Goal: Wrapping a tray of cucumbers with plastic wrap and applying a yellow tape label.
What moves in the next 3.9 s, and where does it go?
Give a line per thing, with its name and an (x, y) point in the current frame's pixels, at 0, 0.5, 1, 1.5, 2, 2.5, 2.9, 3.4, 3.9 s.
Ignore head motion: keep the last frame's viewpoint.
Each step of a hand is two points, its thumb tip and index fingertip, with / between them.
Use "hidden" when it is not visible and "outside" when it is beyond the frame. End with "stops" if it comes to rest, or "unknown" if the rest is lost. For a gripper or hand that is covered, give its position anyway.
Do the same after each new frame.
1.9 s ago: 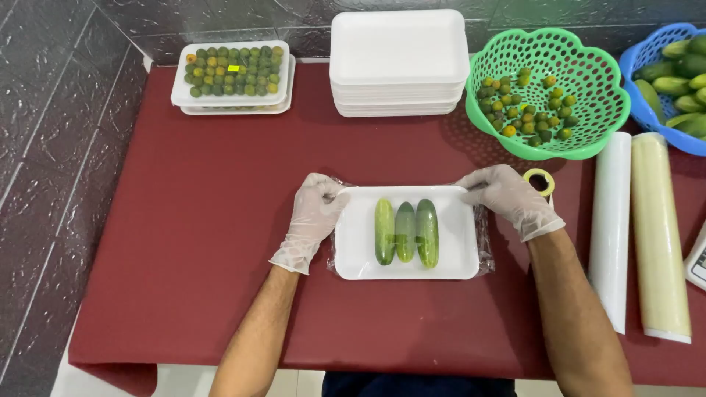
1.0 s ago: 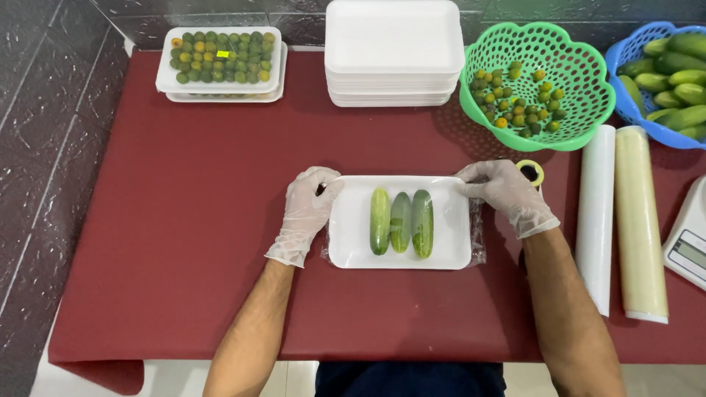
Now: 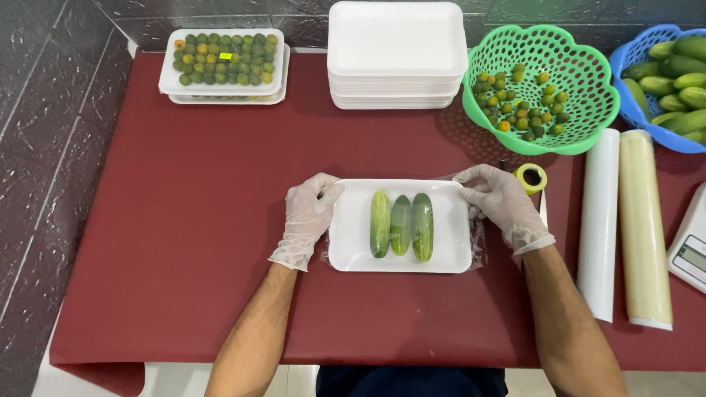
left hand: (341, 188)/(340, 187) (340, 187)/(340, 186) (336, 185)/(338, 182) (337, 185)/(337, 183) (333, 186)/(339, 176) (330, 187)/(332, 174) (324, 184)/(323, 178) (316, 209)/(320, 212) (325, 206)/(329, 209)
right hand: (457, 191)/(457, 178) (460, 194)/(461, 193) (457, 194)/(462, 193) (461, 196)/(463, 202) (462, 196)/(460, 188) (463, 200)/(467, 192) (486, 181)/(487, 184) (443, 187)/(432, 170) (413, 188)/(400, 172)

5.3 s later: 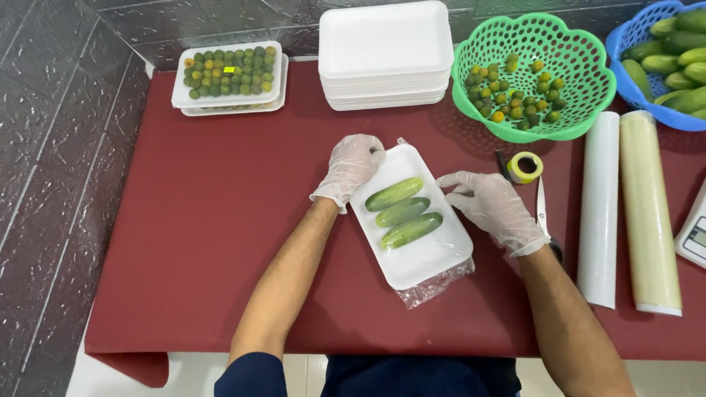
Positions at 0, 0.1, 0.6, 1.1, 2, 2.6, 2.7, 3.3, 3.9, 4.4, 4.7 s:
left hand: (381, 154)/(386, 156) (384, 153)/(389, 156) (396, 154)/(400, 154) (398, 152)/(399, 152) (395, 139)/(397, 137) (388, 149)/(388, 153) (388, 147)/(388, 152) (391, 142)/(394, 147) (393, 144)/(394, 145) (389, 143)/(394, 140) (385, 143)/(389, 146)
right hand: (447, 203)/(433, 185) (446, 204)/(433, 186) (447, 212)/(440, 207) (450, 213)/(442, 208) (410, 150)/(408, 146) (412, 149)/(408, 144) (412, 150)/(408, 146) (412, 150)/(409, 145) (410, 157)/(391, 142) (413, 156)/(406, 151) (414, 152)/(408, 146)

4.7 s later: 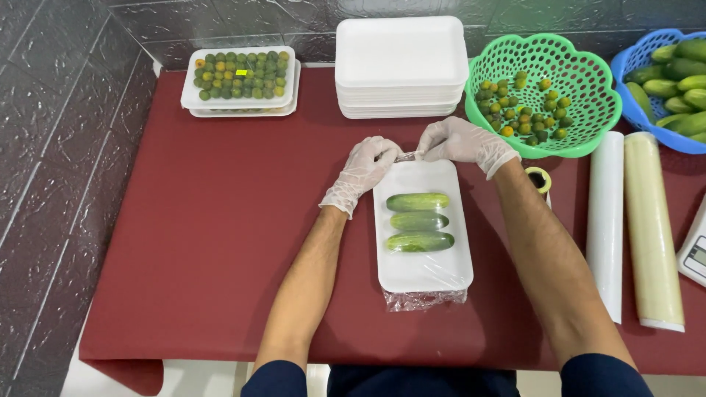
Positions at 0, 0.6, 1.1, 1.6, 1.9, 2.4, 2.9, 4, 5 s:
left hand: (397, 152)/(400, 155) (397, 153)/(396, 158) (394, 155)/(394, 158) (395, 151)/(395, 154) (395, 154)/(393, 155) (379, 156)/(387, 151) (384, 151)/(391, 150) (384, 151)/(387, 153) (378, 150)/(382, 151)
right hand: (425, 162)/(419, 155) (426, 154)/(416, 152) (445, 159)/(436, 156) (445, 155)/(436, 151) (444, 155)/(437, 150) (451, 156)/(442, 152) (449, 157)/(441, 153) (456, 154)/(451, 155) (452, 151)/(447, 150)

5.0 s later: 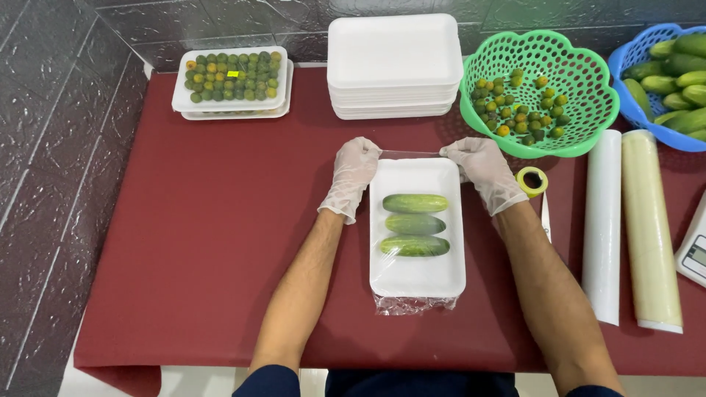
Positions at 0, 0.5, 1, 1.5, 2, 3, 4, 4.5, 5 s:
left hand: (374, 151)/(378, 152) (374, 162)/(387, 160) (377, 166)/(379, 172) (376, 182)/(377, 177) (377, 177)/(376, 176) (376, 168)/(377, 167) (370, 171)/(373, 168) (364, 168)/(368, 171) (398, 161)/(415, 148)
right hand: (448, 152)/(444, 151) (446, 163)/(436, 160) (431, 177)/(432, 165) (435, 177)/(435, 168) (437, 173)/(439, 166) (444, 169)/(442, 166) (446, 168)/(444, 167) (444, 166)/(442, 166) (451, 141)/(454, 141)

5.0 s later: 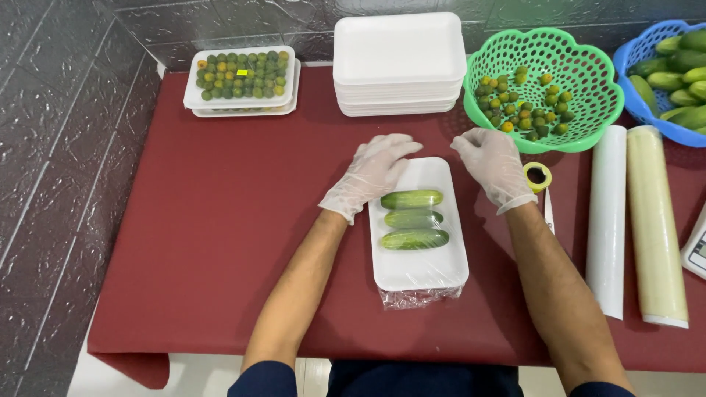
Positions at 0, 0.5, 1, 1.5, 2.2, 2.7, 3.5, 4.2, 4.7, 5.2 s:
left hand: (402, 161)/(418, 147) (432, 170)/(444, 174) (393, 167)/(405, 169) (373, 178)/(381, 175) (349, 205)/(357, 205) (345, 221)/(351, 219) (358, 264)/(384, 194) (377, 280)/(393, 198) (378, 270)/(396, 192) (392, 181)/(398, 153)
right hand: (454, 140)/(456, 141) (475, 132)/(469, 132) (476, 131)/(470, 133) (476, 130)/(469, 133) (474, 130)/(467, 134) (476, 129)/(468, 133) (472, 142)/(470, 144) (463, 185)/(461, 164) (465, 175)/(463, 159) (456, 149)/(448, 141)

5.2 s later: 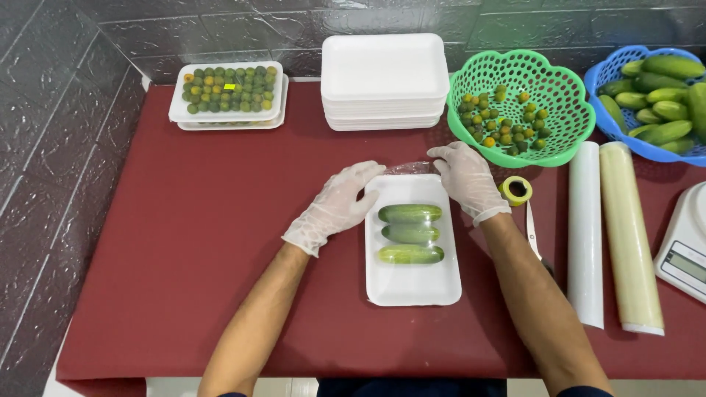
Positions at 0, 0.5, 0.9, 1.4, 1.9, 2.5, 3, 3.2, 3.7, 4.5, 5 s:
left hand: (377, 193)/(383, 166) (415, 159)/(421, 152) (424, 163)/(426, 166) (420, 163)/(420, 168) (428, 164)/(435, 158) (435, 169)/(436, 167) (434, 169)/(434, 170) (433, 168)/(434, 171) (434, 168)/(435, 170) (435, 171)/(437, 164) (435, 164)/(440, 161)
right hand: (439, 162)/(431, 155) (434, 163)/(433, 158) (434, 160)/(432, 156) (438, 156)/(434, 153) (440, 153)/(435, 152) (441, 153)/(434, 153) (442, 153)/(435, 152) (441, 152)/(435, 151) (439, 151)/(434, 150) (442, 147)/(437, 149) (444, 147)/(438, 148)

